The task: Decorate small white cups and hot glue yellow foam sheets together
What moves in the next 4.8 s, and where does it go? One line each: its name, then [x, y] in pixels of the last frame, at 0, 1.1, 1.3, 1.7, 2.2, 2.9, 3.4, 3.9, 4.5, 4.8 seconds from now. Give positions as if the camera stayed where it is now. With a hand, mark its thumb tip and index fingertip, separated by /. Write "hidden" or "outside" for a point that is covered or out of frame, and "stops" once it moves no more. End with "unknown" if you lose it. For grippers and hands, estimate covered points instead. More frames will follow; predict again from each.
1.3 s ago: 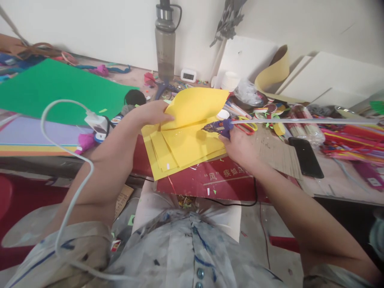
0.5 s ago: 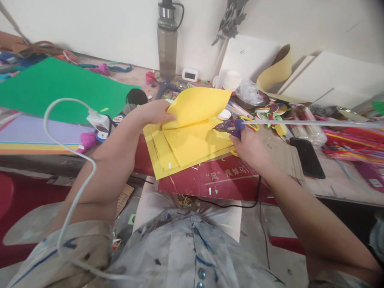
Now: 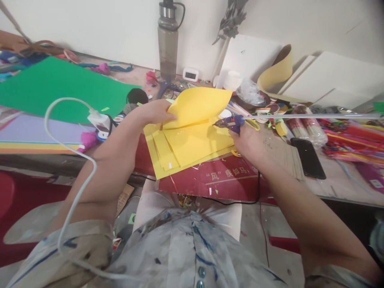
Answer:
blue hot glue gun: [232, 122] [221, 128] [223, 127] [214, 130] [202, 138] [217, 134] [222, 132] [235, 124] [225, 127] [217, 131]
right hand: [232, 132]/[234, 127] [223, 136]/[223, 130] [223, 136]/[221, 128] [214, 139]/[215, 133] [203, 146]/[201, 143] [217, 143]/[218, 138] [223, 139]/[222, 132] [235, 132]/[234, 128] [226, 134]/[226, 129] [220, 137]/[220, 133]

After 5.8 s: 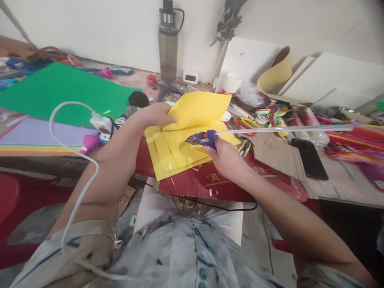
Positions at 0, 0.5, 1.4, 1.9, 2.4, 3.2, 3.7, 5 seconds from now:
blue hot glue gun: [205, 138] [198, 140] [219, 139] [289, 144] [280, 151] stops
folded yellow sheet: [194, 126] [193, 125] [196, 126] [199, 122] [200, 128] [197, 140] [204, 140] [206, 140]
left hand: [175, 123]/[174, 121] [175, 123]/[175, 121] [175, 121]/[173, 119] [179, 118]/[178, 115] [179, 124]/[182, 117] [183, 132]/[185, 131] [182, 132]/[180, 128] [182, 124]/[177, 123]
right hand: [207, 145]/[205, 140] [200, 147]/[196, 142] [219, 144]/[218, 145] [284, 147]/[285, 147] [285, 148]/[293, 160] [201, 141]/[201, 126] [183, 143]/[185, 127] [185, 137]/[188, 121]

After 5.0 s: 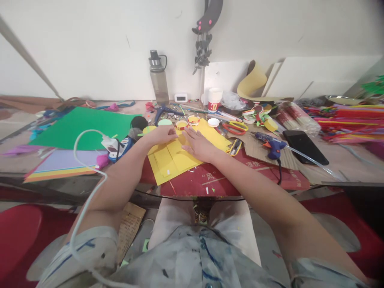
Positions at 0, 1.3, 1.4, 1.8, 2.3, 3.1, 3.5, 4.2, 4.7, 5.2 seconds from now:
left hand: [177, 136]/[173, 136] [193, 142]/[189, 137] [198, 148]/[188, 137] [198, 149]/[187, 137] [193, 150]/[192, 135] [198, 154]/[195, 139] [188, 145]/[178, 139] [166, 140]/[155, 144] [167, 140]/[157, 136] [155, 126]/[151, 129]
right hand: [181, 146]/[182, 133] [186, 143]/[189, 132] [188, 144]/[190, 134] [190, 142]/[193, 133] [205, 125]/[211, 117] [196, 142]/[200, 134] [197, 142]/[201, 137] [195, 141]/[198, 135] [195, 140]/[199, 134] [197, 137]/[199, 135]

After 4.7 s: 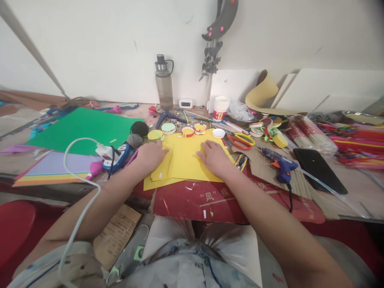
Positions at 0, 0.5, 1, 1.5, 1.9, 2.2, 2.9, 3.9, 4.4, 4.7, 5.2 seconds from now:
folded yellow sheet: [194, 158] [194, 158] [194, 158] [194, 158] [194, 158] [194, 158] [198, 158] [197, 156] [201, 152] [201, 151] [202, 137]
small light green strip: hidden hidden hidden [153, 138] [151, 133] [151, 132] [148, 126] stops
left hand: [168, 149]/[158, 144] [156, 134]/[152, 136] [154, 141]/[150, 140] [148, 144]/[150, 143] [152, 132]/[152, 134] [171, 129]/[172, 130] [190, 149]/[188, 146] [193, 139]/[190, 143] [190, 137]/[184, 142] [187, 135]/[181, 138] [185, 116]/[185, 120]
right hand: [197, 152]/[202, 144] [200, 148]/[202, 145] [203, 148]/[203, 145] [203, 149]/[202, 149] [203, 150]/[202, 148] [201, 153]/[200, 149] [198, 153]/[196, 151] [208, 127]/[211, 131] [217, 121]/[220, 128] [222, 118]/[222, 126] [229, 113]/[227, 119]

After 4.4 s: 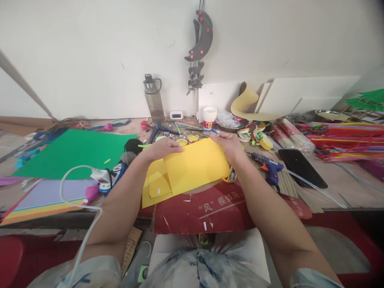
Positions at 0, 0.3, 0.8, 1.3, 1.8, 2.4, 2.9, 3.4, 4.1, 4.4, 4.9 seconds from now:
folded yellow sheet: [196, 166] [196, 164] [196, 152] [195, 147] [193, 142] [191, 136] [191, 137] [195, 143] [196, 154] [197, 161] [196, 168]
left hand: [184, 151]/[179, 156] [181, 149]/[176, 152] [178, 132]/[178, 136] [179, 134]/[179, 135] [176, 131]/[176, 131] [170, 129]/[173, 129] [162, 121]/[168, 125] [170, 126]/[175, 130] [181, 138]/[181, 141] [181, 144]/[179, 144] [181, 154]/[180, 155]
right hand: [207, 136]/[211, 141] [212, 133]/[213, 138] [217, 127]/[216, 132] [212, 133]/[212, 135] [212, 132]/[212, 138] [207, 141]/[208, 138] [207, 142]/[207, 138] [209, 138]/[210, 137] [210, 137]/[211, 139] [205, 142]/[208, 143] [209, 153]/[209, 141]

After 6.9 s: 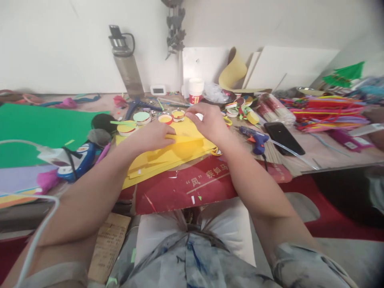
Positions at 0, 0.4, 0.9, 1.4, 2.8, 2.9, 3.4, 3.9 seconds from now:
blue hot glue gun: [257, 138] [257, 138] [257, 138] hidden [209, 120] [207, 121] [207, 120] [201, 123]
folded yellow sheet: [183, 138] [183, 140] [179, 137] [180, 139] [172, 136] stops
left hand: [173, 139]/[172, 141] [173, 138]/[171, 140] [171, 134]/[169, 138] [176, 141]/[178, 137] [169, 127]/[166, 134] [170, 131]/[167, 136] [167, 127]/[165, 131] [169, 128]/[165, 133]
right hand: [185, 112]/[184, 116] [228, 113]/[227, 115] [260, 147]/[262, 151] unknown

